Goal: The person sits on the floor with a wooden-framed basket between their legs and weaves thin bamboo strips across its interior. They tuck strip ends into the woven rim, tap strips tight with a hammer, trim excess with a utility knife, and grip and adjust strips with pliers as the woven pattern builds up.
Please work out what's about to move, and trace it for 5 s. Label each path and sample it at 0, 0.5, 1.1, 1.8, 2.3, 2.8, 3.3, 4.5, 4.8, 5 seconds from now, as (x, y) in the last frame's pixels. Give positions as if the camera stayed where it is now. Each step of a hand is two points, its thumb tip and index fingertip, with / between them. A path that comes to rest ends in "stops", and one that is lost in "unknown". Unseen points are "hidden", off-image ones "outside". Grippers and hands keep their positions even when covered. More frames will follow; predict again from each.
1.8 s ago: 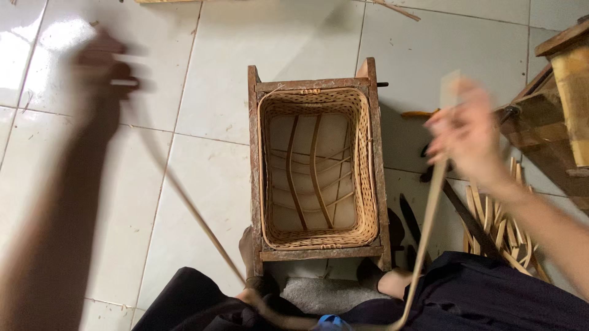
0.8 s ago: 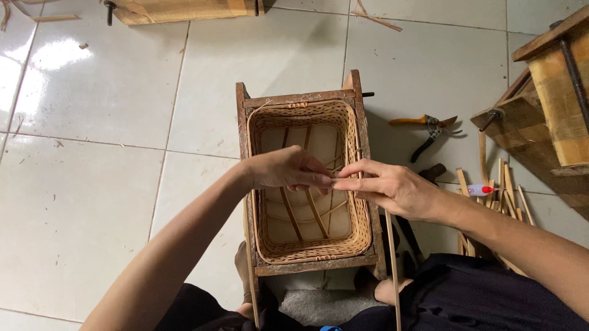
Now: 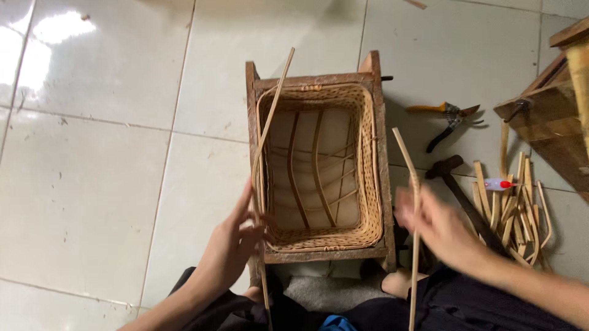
long thin bamboo strip: (415, 257) (324, 245) (321, 239) (325, 242) (328, 241) (323, 239) (321, 235) (317, 237) stops
left hand: (258, 236)/(250, 178) (270, 127)/(269, 92) (276, 138)/(276, 104) (276, 142)/(279, 115) (273, 139)/(272, 111) (266, 116)/(260, 116) (305, 62)/(311, 61) (302, 94)/(309, 93) (310, 88)/(313, 84) (311, 87)/(314, 87)
right hand: (403, 208)/(400, 177) (366, 126)/(370, 104) (342, 123)/(342, 103) (351, 129)/(354, 108) (359, 128)/(362, 103) (358, 128)/(362, 101) (355, 125)/(355, 103) (355, 99)/(379, 69) (351, 100)/(358, 74) (351, 101)/(351, 82)

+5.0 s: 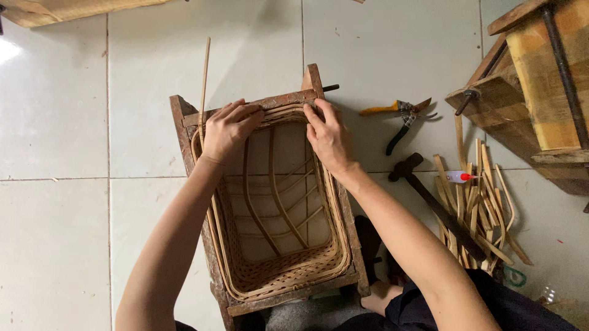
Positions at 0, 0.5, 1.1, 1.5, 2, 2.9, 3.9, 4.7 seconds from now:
left hand: (258, 116)/(262, 115) (257, 124)/(258, 118) (260, 128)/(260, 126) (261, 129)/(259, 126) (258, 133)/(258, 126) (246, 319)/(249, 293) (249, 310)/(256, 294) (215, 155)/(180, 136)
right hand: (307, 123)/(302, 103) (305, 125)/(299, 109) (342, 267)/(348, 267) (342, 275)/(349, 278) (301, 177)/(306, 150) (314, 125)/(327, 102) (251, 126)/(251, 123) (236, 139)/(231, 136)

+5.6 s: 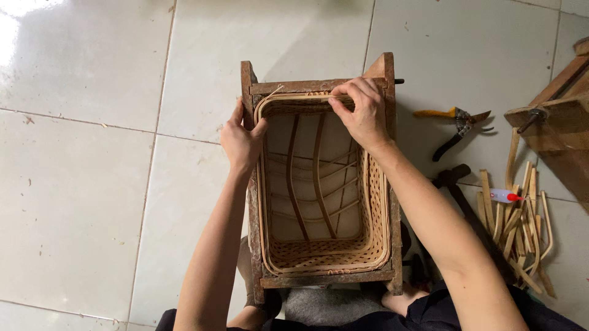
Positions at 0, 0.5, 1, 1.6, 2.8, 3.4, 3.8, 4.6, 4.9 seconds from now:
pruning shears with orange and black handles: (462, 120) (462, 120) (462, 120) (462, 120) (432, 134) (372, 133) (340, 132) (331, 122) (332, 118)
left hand: (262, 122)/(240, 97) (261, 122)/(240, 97) (317, 101)/(319, 85) (317, 98)/(315, 93) (318, 92)/(315, 90) (320, 88)/(315, 85) (320, 87)/(317, 84) (318, 87)/(317, 82) (311, 84)/(308, 75)
right hand: (331, 100)/(337, 97) (330, 99)/(336, 97) (331, 97)/(336, 94) (394, 80)/(417, 66) (419, 131)/(437, 128) (359, 151)/(354, 130) (329, 147)/(337, 134) (321, 134)/(329, 116) (319, 128)/(344, 120)

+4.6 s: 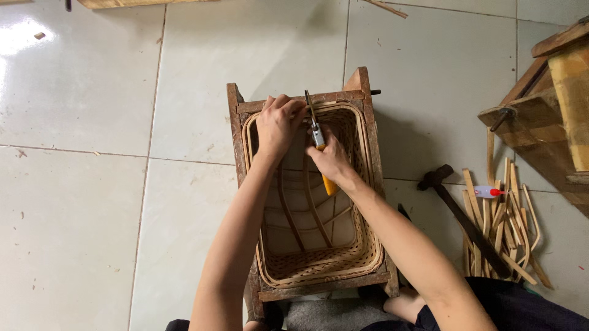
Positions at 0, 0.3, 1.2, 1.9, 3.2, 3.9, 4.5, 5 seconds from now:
pruning shears with orange and black handles: (318, 138) (318, 134) (408, 90) (394, 114) stops
hammer with dark handle: (467, 223) (467, 223) (467, 223) (467, 223) (467, 223) (467, 223) (467, 223) (472, 190)
left hand: (302, 107)/(300, 103) (295, 105)/(291, 96) (292, 111)/(306, 101) (293, 116)/(293, 103) (304, 131)/(302, 120) (305, 130)/(302, 120) (304, 129)/(301, 118) (303, 120)/(302, 114)
right hand: (309, 151)/(315, 133) (307, 145)/(330, 135) (386, 92)/(403, 84) (310, 112)/(310, 108) (319, 120)/(314, 118) (317, 122)/(315, 121) (424, 159)/(429, 158) (438, 183)/(446, 175)

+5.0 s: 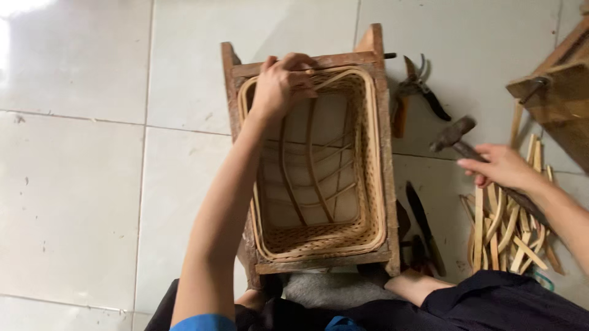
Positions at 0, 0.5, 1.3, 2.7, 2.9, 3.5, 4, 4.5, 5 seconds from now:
long thin bamboo strip: (322, 254) (317, 251) (305, 256) (327, 256) (326, 252) stops
hammer with dark handle: (492, 172) (336, 241) (332, 258) (464, 160) (432, 147) (429, 155) (427, 162) stops
left hand: (313, 91)/(312, 83) (320, 91)/(317, 85) (320, 85)/(317, 81) (319, 90)/(315, 84) (319, 88)/(316, 81) (318, 88)/(312, 84) (303, 86)/(303, 57) (250, 110)/(244, 100) (249, 111)/(237, 93)
right hand: (455, 163)/(465, 154) (325, 237)/(324, 226) (317, 255)/(316, 232) (442, 139)/(449, 115) (432, 145)/(436, 121) (376, 98)/(378, 85) (309, 93)/(313, 85) (307, 97)/(312, 93) (307, 96)/(311, 93)

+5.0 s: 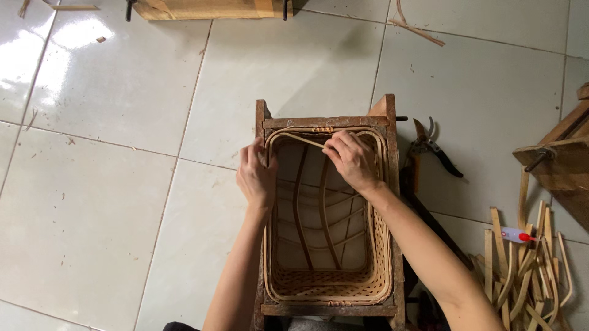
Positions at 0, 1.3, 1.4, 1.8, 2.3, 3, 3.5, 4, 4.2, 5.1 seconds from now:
long thin bamboo strip: (329, 300) (329, 306) (328, 306) (326, 308) (327, 310) (331, 303) (331, 301) (334, 303) (323, 301) (310, 305)
hammer with dark handle: (434, 226) (434, 226) (434, 226) (434, 226) (434, 226) (479, 241) (368, 302) (368, 290) (349, 303) (343, 321)
left hand: (270, 157)/(262, 141) (330, 154)/(330, 145) (330, 153)/(329, 145) (327, 155)/(329, 144) (329, 158)/(327, 150) (333, 151)/(331, 146) (339, 148)/(337, 140) stops
right hand: (323, 149)/(328, 147) (342, 150)/(342, 144) (341, 150)/(341, 145) (341, 150)/(339, 145) (443, 206)/(427, 192) (455, 223)/(455, 222) (355, 298)/(355, 295) (362, 291)/(354, 273) (344, 317)/(340, 274) (340, 330)/(330, 287)

